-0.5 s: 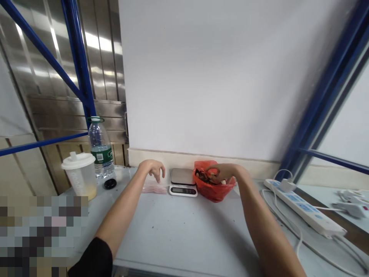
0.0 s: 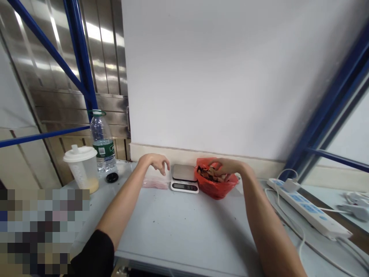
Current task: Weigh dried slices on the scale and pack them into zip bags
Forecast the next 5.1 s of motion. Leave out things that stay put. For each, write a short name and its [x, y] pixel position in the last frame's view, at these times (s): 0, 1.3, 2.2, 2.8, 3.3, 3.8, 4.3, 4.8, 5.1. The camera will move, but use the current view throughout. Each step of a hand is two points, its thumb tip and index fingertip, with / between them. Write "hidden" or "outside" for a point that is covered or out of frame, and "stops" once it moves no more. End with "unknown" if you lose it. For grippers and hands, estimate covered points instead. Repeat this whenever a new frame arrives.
handful of dried slices: [214, 168] [185, 171] [189, 170] stops
pale dried slice with dark rim: hidden hidden hidden [211, 167] [188, 167] [180, 171] [179, 173] [184, 173] [184, 173]
left hand: [163, 177]/[169, 172] [167, 176]/[172, 170] [161, 176]/[160, 175] [158, 177]/[157, 173] [164, 174]/[167, 168] [165, 177]/[167, 171] [170, 179]/[174, 175] [166, 174]/[170, 171] [163, 175]/[166, 170]
right hand: [216, 176]/[204, 168] [190, 171]/[182, 162] [209, 166]/[202, 160] [208, 164]/[204, 165] [180, 162]/[179, 163] [182, 177]/[173, 169] [185, 177]/[176, 170] [196, 166]/[190, 160] [203, 164]/[197, 160]

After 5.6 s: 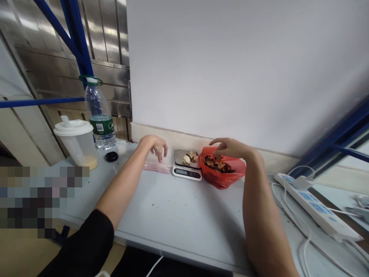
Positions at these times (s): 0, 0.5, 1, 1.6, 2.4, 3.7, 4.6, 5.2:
left hand: [160, 165]/[163, 159] [161, 163]/[164, 157] [159, 164]/[163, 159] [159, 159]/[161, 160] [161, 157]/[162, 158] [164, 156]/[163, 157] [166, 156]/[164, 156] [167, 155]/[166, 156]
right hand: [215, 154]/[208, 147] [213, 153]/[205, 148] [216, 156]/[205, 148] [220, 163]/[214, 160] [219, 164]/[216, 164] unknown

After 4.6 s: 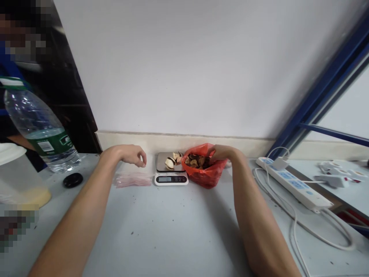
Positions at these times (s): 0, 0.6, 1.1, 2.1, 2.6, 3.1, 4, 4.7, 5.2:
left hand: [143, 167]/[143, 167] [144, 166]/[145, 166] [145, 166]/[145, 166] [147, 166]/[149, 163] [148, 166]/[150, 162] [148, 167]/[152, 163] [136, 177]/[139, 172] [134, 174]/[136, 173] [136, 170]/[137, 170]
right hand: [211, 162]/[204, 160] [202, 148]/[200, 148] unknown

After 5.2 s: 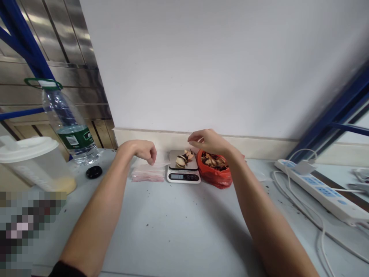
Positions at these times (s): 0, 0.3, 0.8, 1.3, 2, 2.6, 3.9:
round dark dried slice: hidden hidden [187, 154] [187, 147] [191, 144] [191, 145] [186, 160]
empty clear zip bag: hidden hidden hidden hidden [148, 170] [148, 170] [162, 149]
left hand: [150, 165]/[151, 165] [150, 166]/[152, 166] [152, 170]/[150, 169] [146, 171]/[149, 170] [145, 164]/[150, 167] [145, 164]/[150, 166] [166, 134]/[166, 129]
right hand: [193, 144]/[187, 145] [190, 150]/[184, 151] [190, 155]/[182, 156] [194, 146]/[187, 146] [194, 142]/[190, 144] [195, 142]/[191, 144] [175, 140]/[176, 146]

